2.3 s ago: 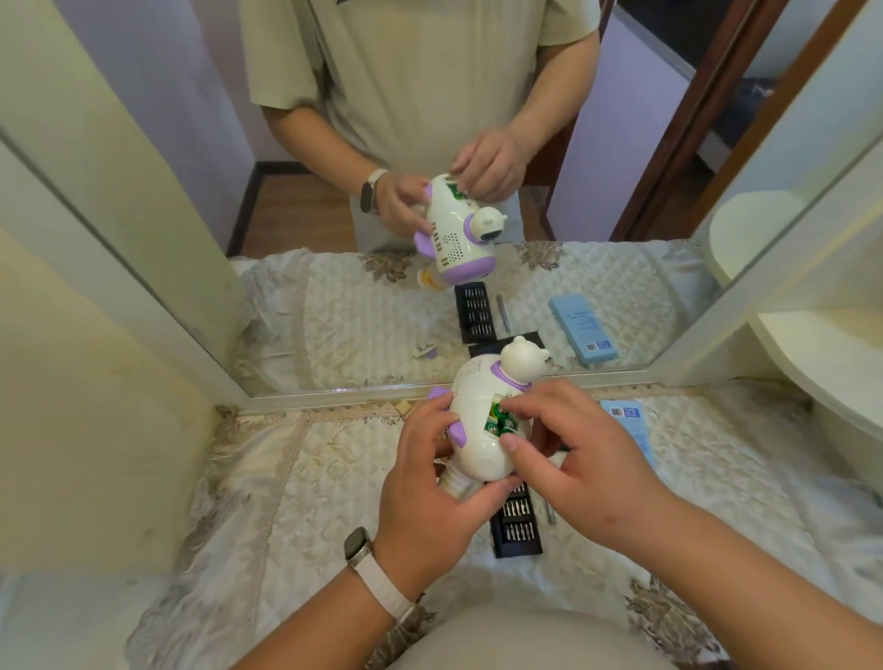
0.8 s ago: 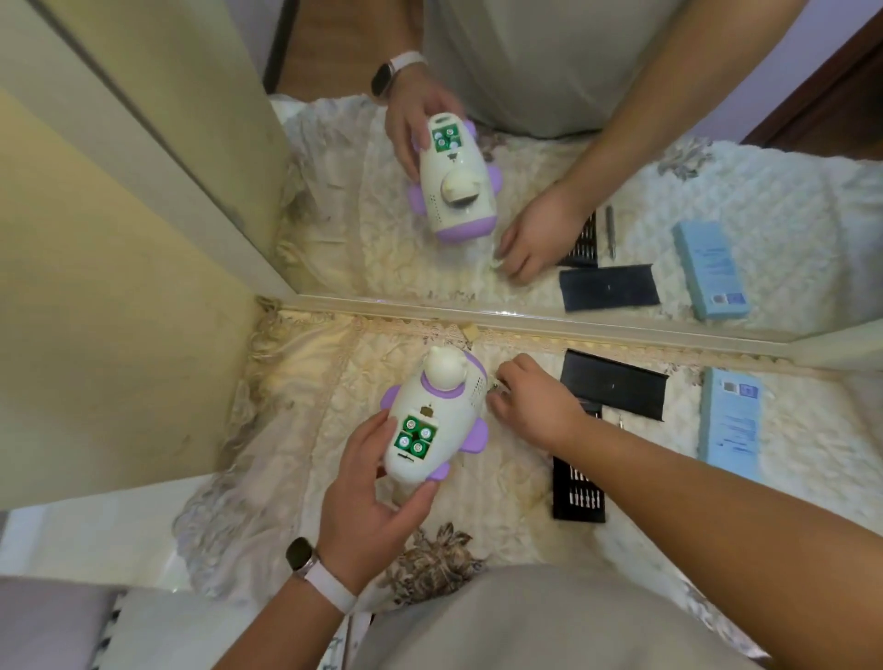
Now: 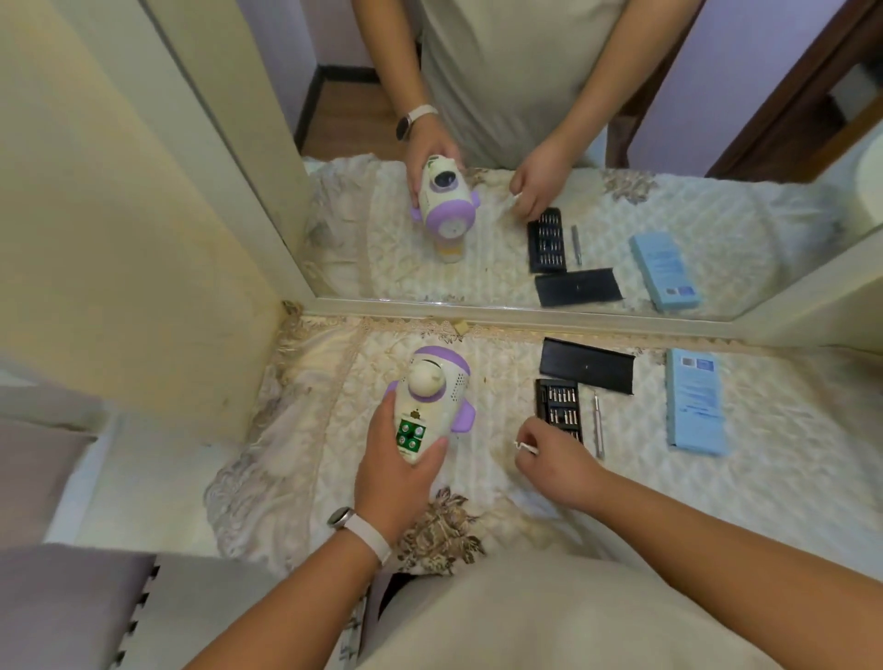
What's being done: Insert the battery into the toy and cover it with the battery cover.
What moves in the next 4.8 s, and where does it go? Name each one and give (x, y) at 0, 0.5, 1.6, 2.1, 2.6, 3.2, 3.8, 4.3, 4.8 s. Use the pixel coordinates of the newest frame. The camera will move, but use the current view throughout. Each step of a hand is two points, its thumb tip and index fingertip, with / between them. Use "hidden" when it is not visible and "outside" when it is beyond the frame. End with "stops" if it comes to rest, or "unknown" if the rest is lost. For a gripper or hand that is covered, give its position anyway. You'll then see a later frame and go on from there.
white and purple toy: (429, 402) (476, 411) (481, 414) (476, 408) (475, 413) (477, 413) (481, 415) stops
white battery cover with purple fin: (526, 446) (565, 468) (509, 479) (461, 455) (460, 456) (459, 453) (463, 451) (466, 448) (483, 455)
left hand: (444, 438)/(395, 384) (487, 450)/(447, 385) (497, 460)/(449, 395) (494, 457)/(445, 393) (493, 460)/(444, 394) (469, 448)/(450, 403) (464, 428)/(454, 390) (464, 429)/(454, 396) (478, 435)/(463, 397)
right hand: (517, 452)/(519, 448) (556, 472)/(549, 465) (509, 479)/(509, 468) (470, 438)/(476, 439) (468, 442)/(477, 446) (465, 442)/(484, 438) (468, 441)/(509, 386) (473, 439)/(514, 390) (490, 443)/(517, 383)

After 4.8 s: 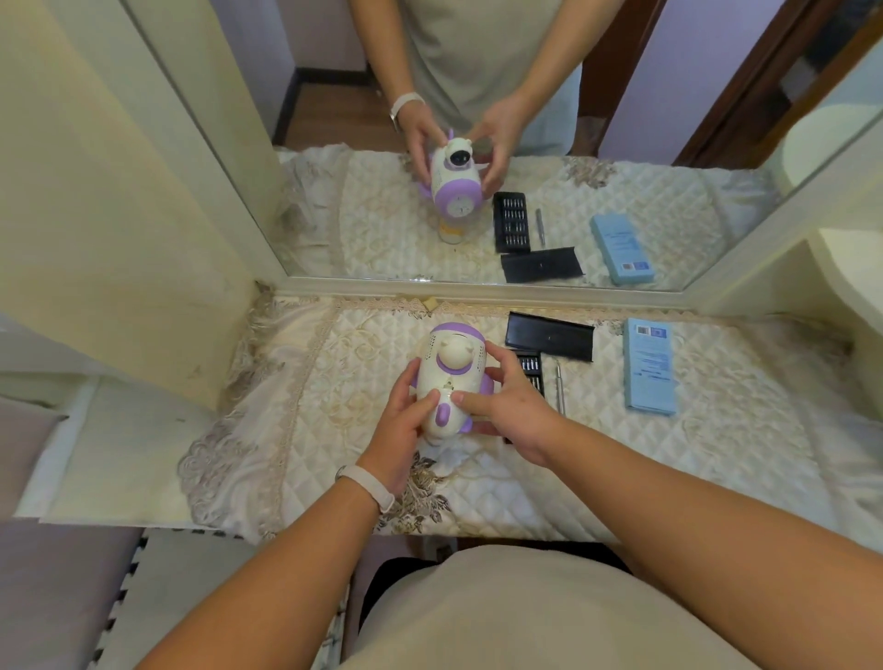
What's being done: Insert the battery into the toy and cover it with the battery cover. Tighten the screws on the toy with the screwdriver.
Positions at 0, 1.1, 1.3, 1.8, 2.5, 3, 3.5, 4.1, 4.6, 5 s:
silver screwdriver: (560, 390) (560, 390) (560, 390) (560, 390) (561, 390) (615, 423) (617, 425) (627, 427) (661, 382) (656, 341)
small screwdriver bit: hidden hidden hidden hidden (551, 366) (594, 405) (594, 408) (607, 420) (634, 365) (619, 319)
left hand: (440, 393)/(428, 361) (446, 392)/(424, 365) (446, 393)/(420, 365) (443, 395)/(420, 374) (545, 463)/(548, 467) (564, 338)/(549, 337) (548, 331)/(543, 339) (576, 338)/(583, 340) (603, 347)/(599, 333) (580, 313)/(578, 298)
right hand: (451, 398)/(477, 346) (456, 394)/(473, 338) (468, 394)/(477, 349) (482, 398)/(477, 351) (566, 412)/(575, 407) (628, 441)/(636, 441) (629, 431)/(633, 430) (644, 434)/(641, 433) (700, 395)/(683, 386) (693, 359)/(691, 344)

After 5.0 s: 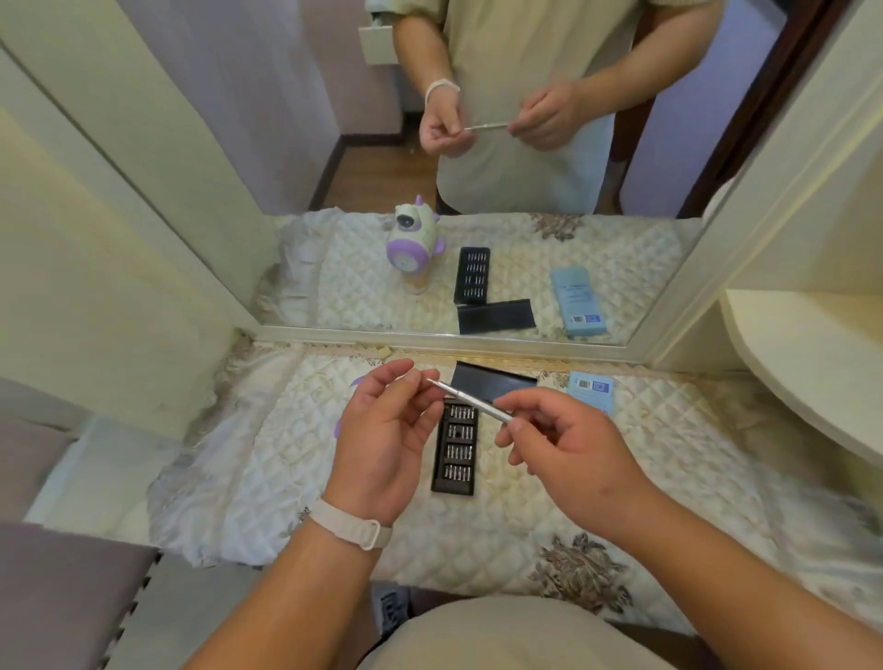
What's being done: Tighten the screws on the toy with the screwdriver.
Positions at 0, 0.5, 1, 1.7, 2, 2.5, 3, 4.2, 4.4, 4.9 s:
white and purple toy: (352, 407) (352, 407) (352, 407) (352, 407) (367, 419) (359, 378) (315, 284) (335, 276) (329, 272) (330, 262)
white battery cover with purple fin: (360, 459) (360, 459) (360, 459) (360, 459) (358, 452) (339, 405) (318, 329) (345, 320) (338, 316) (337, 307)
silver screwdriver: (477, 403) (373, 397) (353, 406) (411, 417) (428, 437) (436, 392) (412, 305) (436, 300) (427, 280) (433, 251)
small screwdriver bit: (433, 383) (328, 372) (336, 395) (392, 406) (406, 425) (395, 371) (336, 284) (365, 282) (352, 272) (346, 259)
left hand: (419, 374)/(412, 362) (323, 365)/(317, 356) (327, 388)/(320, 374) (404, 471)/(346, 425) (392, 442)/(340, 409) (367, 421)/(335, 358) (318, 342)/(290, 260) (330, 324)/(326, 246) (328, 321)/(317, 243) (334, 318)/(314, 232)
right hand: (510, 422)/(491, 409) (386, 418)/(376, 406) (348, 410)/(339, 423) (417, 424)/(403, 430) (433, 445)/(414, 450) (436, 404)/(424, 395) (393, 321)/(390, 293) (412, 308)/(411, 304) (407, 284)/(391, 268) (425, 264)/(421, 255)

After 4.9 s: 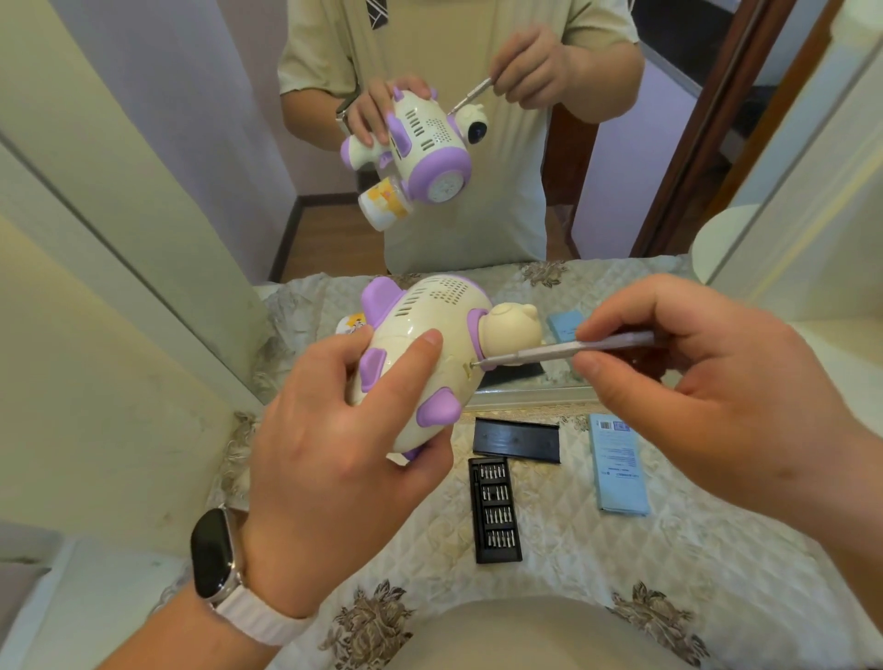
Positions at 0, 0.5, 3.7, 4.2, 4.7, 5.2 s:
white and purple toy: (422, 356) (408, 360) (376, 409) (378, 386) (393, 371) (448, 338)
white battery cover with purple fin: (440, 403) (429, 400) (387, 435) (380, 417) (390, 403) (434, 376)
silver screwdriver: (571, 348) (552, 343) (540, 335) (539, 333) (538, 329) (585, 315)
small screwdriver bit: (483, 363) (472, 361) (447, 354) (446, 352) (444, 347) (489, 330)
left hand: (432, 413)/(419, 332) (428, 415)/(410, 329) (408, 438)/(358, 348) (398, 422)/(348, 328) (407, 413)/(362, 317) (441, 389)/(407, 292)
right hand: (566, 362)/(577, 358) (559, 360)/(551, 346) (498, 117)/(503, 121) unknown

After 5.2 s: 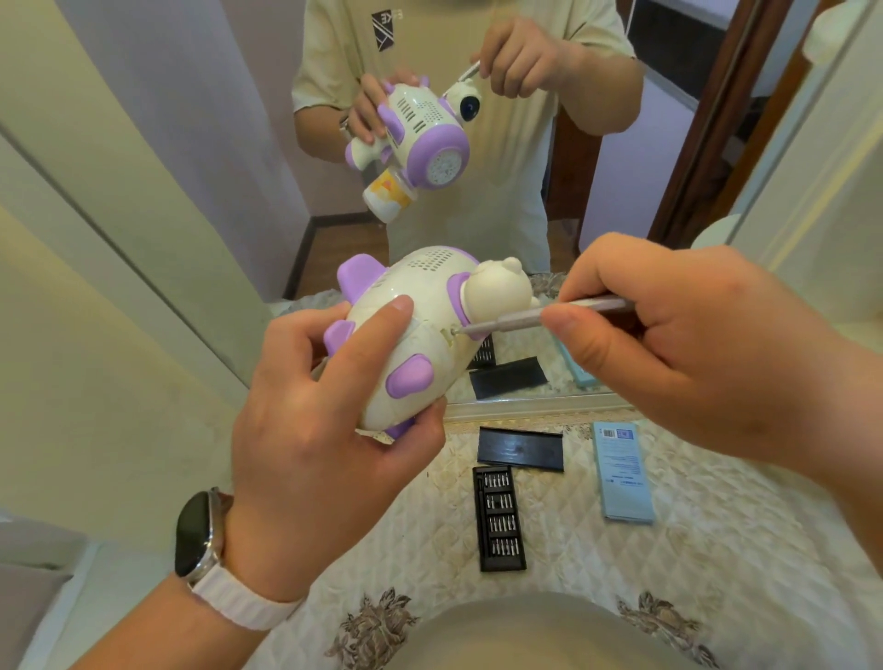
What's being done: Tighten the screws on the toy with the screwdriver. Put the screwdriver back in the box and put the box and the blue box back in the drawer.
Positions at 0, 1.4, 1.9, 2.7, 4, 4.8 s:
white and purple toy: (413, 333) (410, 348) (413, 366) (408, 396) (392, 460) (385, 470)
white battery cover with purple fin: (413, 372) (396, 377) (407, 392) (393, 418) (404, 498) hidden
silver screwdriver: (546, 315) (510, 336) (510, 347) (495, 398) (472, 465) (407, 532)
small screwdriver bit: (462, 330) (435, 344) (444, 359) (462, 382) (463, 429) (395, 488)
left hand: (427, 388)/(392, 299) (418, 396)/(387, 311) (426, 415)/(399, 333) (417, 439)/(390, 380) (403, 527)/(386, 477) (409, 519)/(412, 526)
right hand: (551, 306)/(563, 322) (506, 358)/(511, 329) (504, 375)/(507, 341) (508, 409)/(515, 423) (469, 470)/(469, 479) (400, 537)/(410, 547)

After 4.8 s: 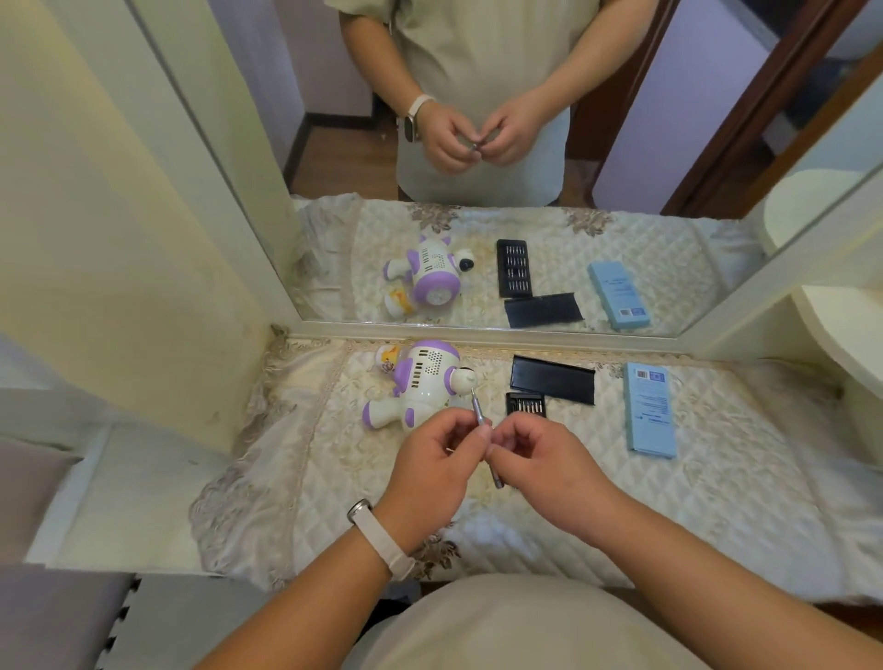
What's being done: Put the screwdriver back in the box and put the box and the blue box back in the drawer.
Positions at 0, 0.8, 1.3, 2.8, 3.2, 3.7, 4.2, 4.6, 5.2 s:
silver screwdriver: (487, 442) (462, 470) (515, 459) (515, 436) (514, 433) (511, 407) (503, 400) (510, 397) (531, 367)
black screwdriver bit tray: (526, 410) (526, 410) (526, 410) (529, 441) (530, 438) (523, 412) (515, 403) (515, 392) (529, 360)
black screwdriver case lid: (552, 378) (552, 378) (552, 378) (552, 378) (552, 378) (548, 375) (561, 395) (614, 371) (655, 367)
small screwdriver bit: (475, 399) (480, 440) (562, 421) hidden hidden hidden hidden hidden hidden
left hand: (488, 430)/(492, 437) (474, 461)/(485, 462) (519, 450)/(523, 458) (514, 430)/(509, 426) (526, 431)/(510, 425) (523, 409)/(514, 392) (517, 399)/(507, 379) (520, 389)/(504, 373) (539, 356)/(528, 339)
right hand: (479, 447)/(491, 456) (485, 438)/(479, 440) (567, 416)/(565, 415) (530, 426)/(541, 410) (529, 423)/(538, 407) (559, 387)/(558, 353) (572, 393)/(562, 385) (637, 361)/(591, 358) (657, 371)/(650, 343)

